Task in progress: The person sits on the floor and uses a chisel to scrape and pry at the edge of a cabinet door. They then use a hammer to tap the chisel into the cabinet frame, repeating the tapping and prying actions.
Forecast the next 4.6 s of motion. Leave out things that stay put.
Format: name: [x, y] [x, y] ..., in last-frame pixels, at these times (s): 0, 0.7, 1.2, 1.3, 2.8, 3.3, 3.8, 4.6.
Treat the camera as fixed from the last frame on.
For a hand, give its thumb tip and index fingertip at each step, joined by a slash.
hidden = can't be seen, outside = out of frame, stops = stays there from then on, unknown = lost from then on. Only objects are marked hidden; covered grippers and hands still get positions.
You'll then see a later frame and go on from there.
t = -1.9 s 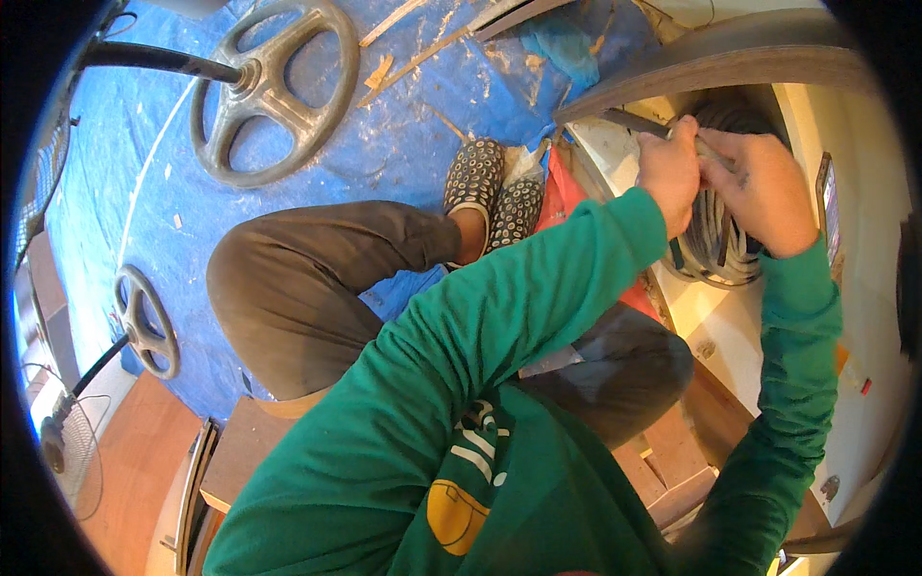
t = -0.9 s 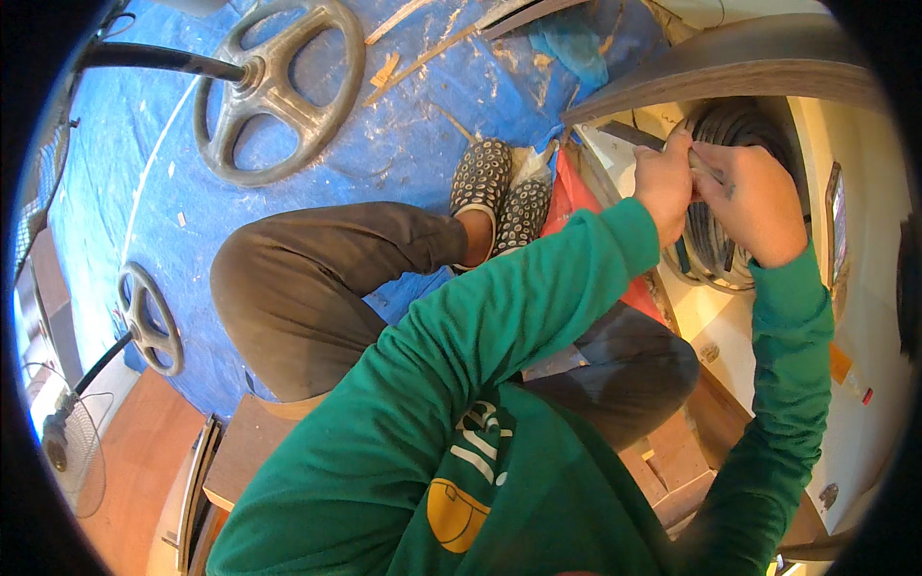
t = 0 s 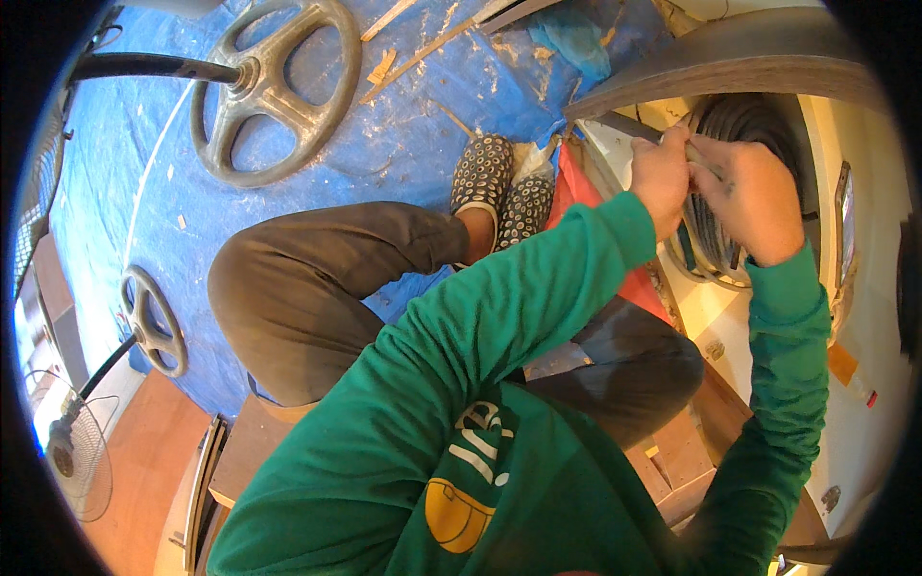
chisel with brass ferrule: [670, 141] [651, 141] [651, 141] [649, 140] [633, 135] [637, 137] [646, 142] [655, 252]
left hand: [674, 124]/[672, 139] [658, 124]/[660, 139] [657, 125]/[668, 140] [655, 124]/[666, 139] [642, 123]/[648, 134] [640, 128]/[647, 139] [647, 129]/[649, 142] [582, 162]/[573, 161]
right hand: [698, 169]/[697, 154] [679, 168]/[676, 143] [677, 165]/[677, 147] [677, 162]/[677, 145] [659, 157]/[663, 146] [657, 158]/[657, 146] [661, 163]/[668, 160] [659, 288]/[665, 272]

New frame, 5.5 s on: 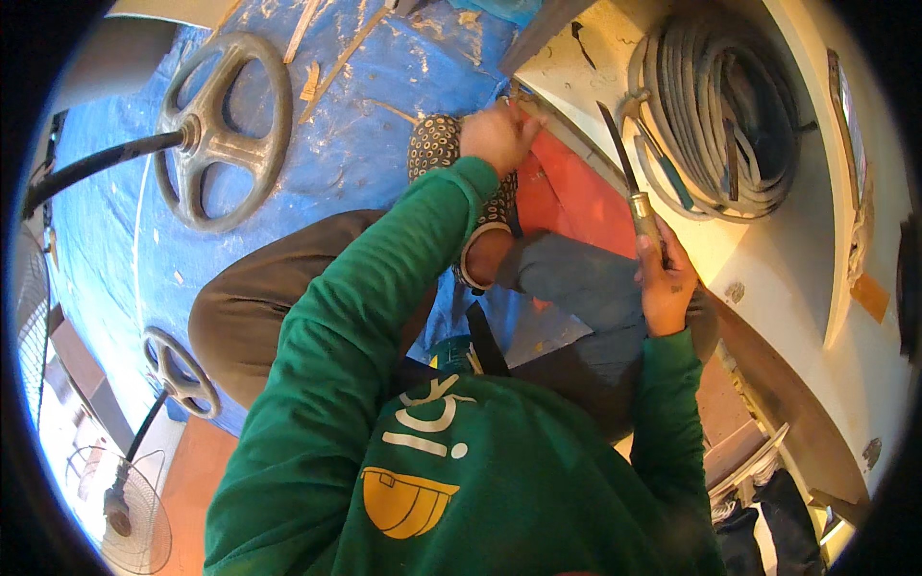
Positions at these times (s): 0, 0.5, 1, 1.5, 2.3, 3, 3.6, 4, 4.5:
chisel with brass ferrule: [635, 193] [632, 191] [604, 144] [602, 105] [599, 87] [596, 82] [586, 74] stops
left hand: [534, 126]/[516, 113] [520, 70]/[493, 55] [545, 121]/[556, 133] [566, 78]/[584, 90] [582, 68]/[580, 72] [590, 64]/[587, 70] [576, 56]/[588, 56] [584, 60]/[594, 63] [580, 55]/[583, 59]
right hand: [641, 237]/[652, 215] [639, 237]/[651, 212] [639, 189]/[643, 155] [639, 140]/[642, 110] [640, 120]/[643, 94] [634, 104]/[636, 77] [623, 95]/[626, 70] [624, 96]/[628, 72] [618, 90]/[625, 68]

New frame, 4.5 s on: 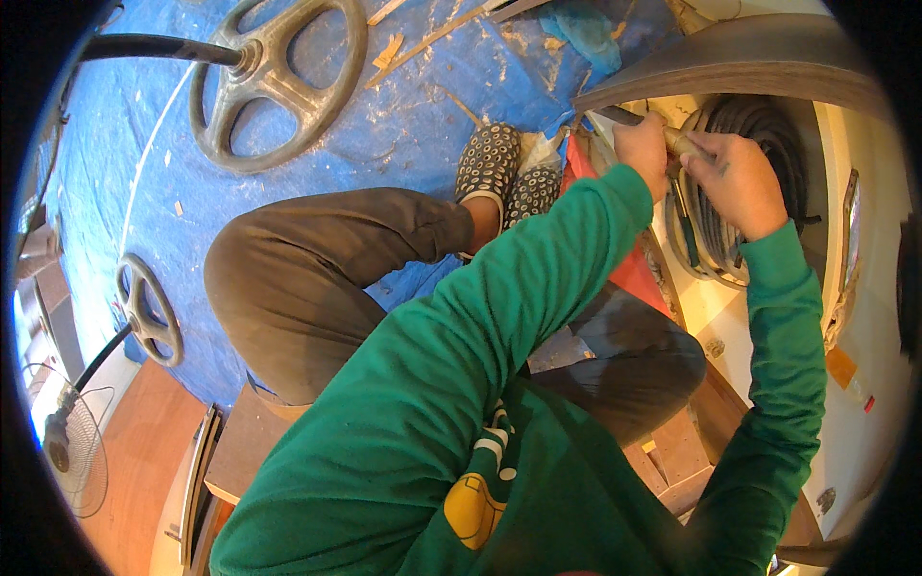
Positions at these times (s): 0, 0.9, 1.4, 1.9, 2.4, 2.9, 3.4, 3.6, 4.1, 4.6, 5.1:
chisel with brass ferrule: [658, 132] [714, 215] [683, 168] [658, 140] [657, 132] [656, 130] [654, 130] [659, 131] [659, 126] [657, 125] [651, 124]
left hand: [655, 116]/[653, 119] [599, 110]/[598, 110] [587, 140]/[592, 140] [616, 138]/[629, 144] [654, 116]/[648, 119] [652, 121]/[649, 119] [655, 120]/[642, 119] [657, 123]/[644, 122] [655, 117]/[645, 113] [648, 114]/[647, 111] [645, 118]/[644, 117]
right hand: [689, 157]/[695, 141] [736, 253]/[742, 232] [711, 201]/[715, 179] [689, 167]/[689, 148] [686, 157]/[688, 148] [683, 158]/[684, 145] [684, 160]/[683, 145] [686, 158]/[686, 144] [687, 152]/[690, 140] [683, 150]/[685, 137] [675, 151]/[680, 135]

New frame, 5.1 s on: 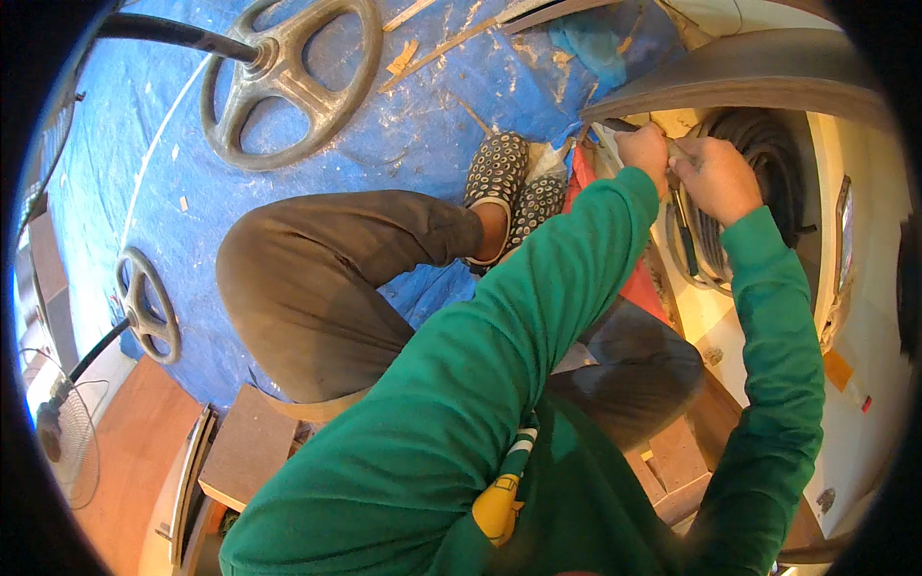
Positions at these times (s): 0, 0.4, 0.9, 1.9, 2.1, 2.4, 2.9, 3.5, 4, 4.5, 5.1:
chisel with brass ferrule: [658, 140] [674, 146] [664, 145] [649, 138] [656, 149] [651, 148] [685, 250] [686, 241] [681, 241] [679, 243] [690, 243]
left hand: [653, 134]/[651, 134] [666, 135]/[655, 132] [654, 132]/[649, 133] [643, 134]/[640, 132] [651, 139]/[649, 135] [647, 137]/[652, 138] [589, 131]/[580, 130] [565, 182]/[560, 168] [589, 123]/[567, 105] [601, 119]/[579, 98] [588, 136]/[570, 125]
right hand: [682, 166]/[686, 151] [697, 172]/[701, 155] [686, 165]/[687, 153] [666, 155]/[668, 150] [672, 164]/[675, 161] [671, 166]/[674, 163] [690, 286]/[690, 271] [689, 279]/[690, 265] [685, 279]/[686, 265] [682, 280]/[682, 266] [682, 283]/[673, 279]

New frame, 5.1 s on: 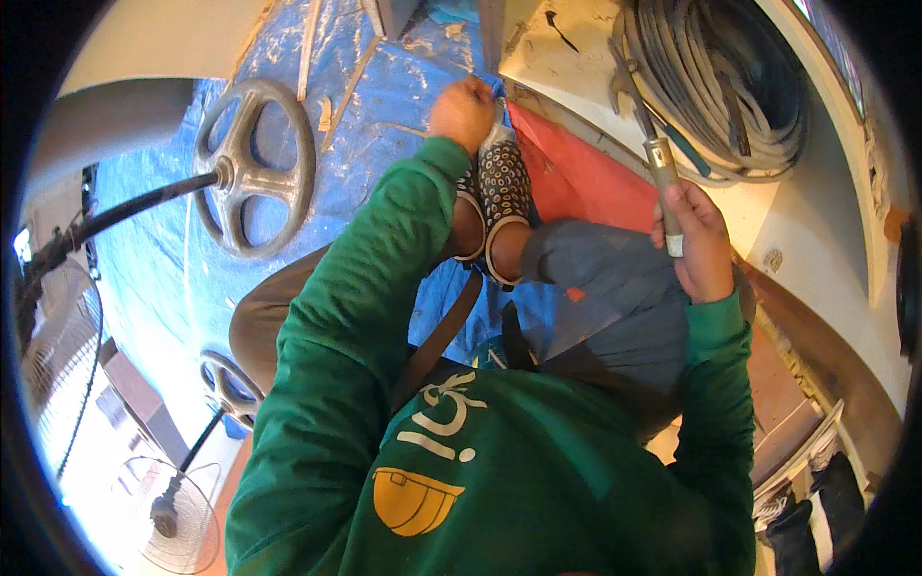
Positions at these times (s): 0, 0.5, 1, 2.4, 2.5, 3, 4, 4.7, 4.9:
chisel with brass ferrule: [651, 140] [626, 104] [604, 45] [604, 15] [600, 13] [600, 12] [603, 11] [591, 18] [597, 15]
left hand: [498, 89]/[482, 89] [570, 70]/[591, 84] [581, 21]/[587, 40] [591, 3]/[596, 14] [589, 1]/[593, 13] [587, 4]/[596, 17] [588, 6]/[606, 14] stops
right hand: [661, 192]/[654, 191] [677, 151]/[677, 125] [663, 61]/[664, 29] [657, 9]/outside [654, 9]/outside [640, 16]/outside [642, 15]/outside [637, 18]/outside [637, 14]/outside

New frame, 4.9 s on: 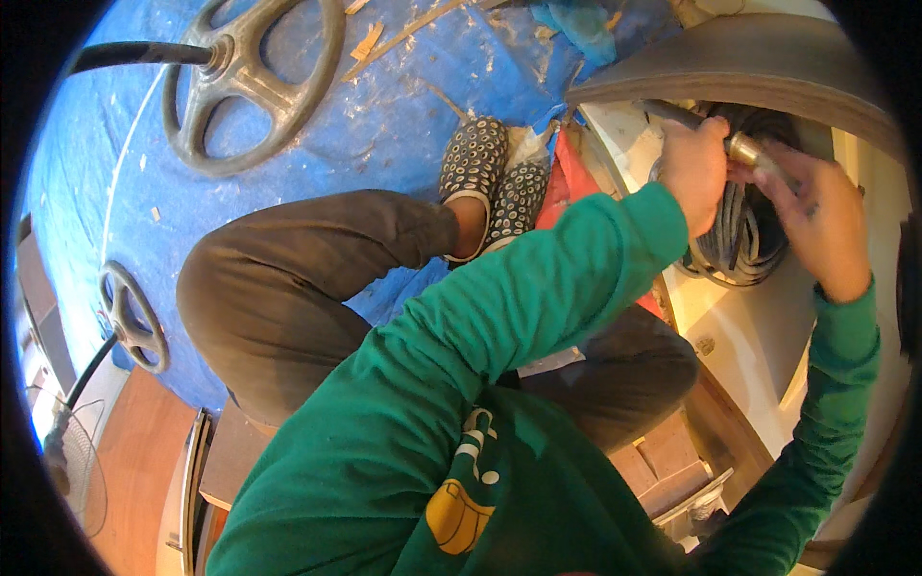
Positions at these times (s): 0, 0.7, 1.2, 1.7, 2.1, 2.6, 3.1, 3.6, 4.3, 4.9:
chisel with brass ferrule: [723, 135] [718, 129] [703, 130] [718, 161] [716, 152] [714, 152] [710, 137] [700, 137] [693, 143] [700, 138]
left hand: [707, 116]/[720, 125] [704, 111]/[722, 117] [696, 111]/[713, 119] [709, 148]/[727, 172] [719, 132]/[723, 151] [724, 132]/[732, 150] [720, 122]/[733, 142] [713, 120]/[728, 134] [701, 126]/[711, 140] [709, 123]/[721, 144]
right hand: [764, 173]/[773, 145] [762, 164]/[771, 137] [749, 168]/[756, 144] [765, 202]/[772, 189] [754, 194]/[753, 165] [751, 188]/[742, 159] [748, 168]/[742, 139] [742, 162]/[733, 138] [728, 170]/[721, 146] [737, 168]/[727, 141]

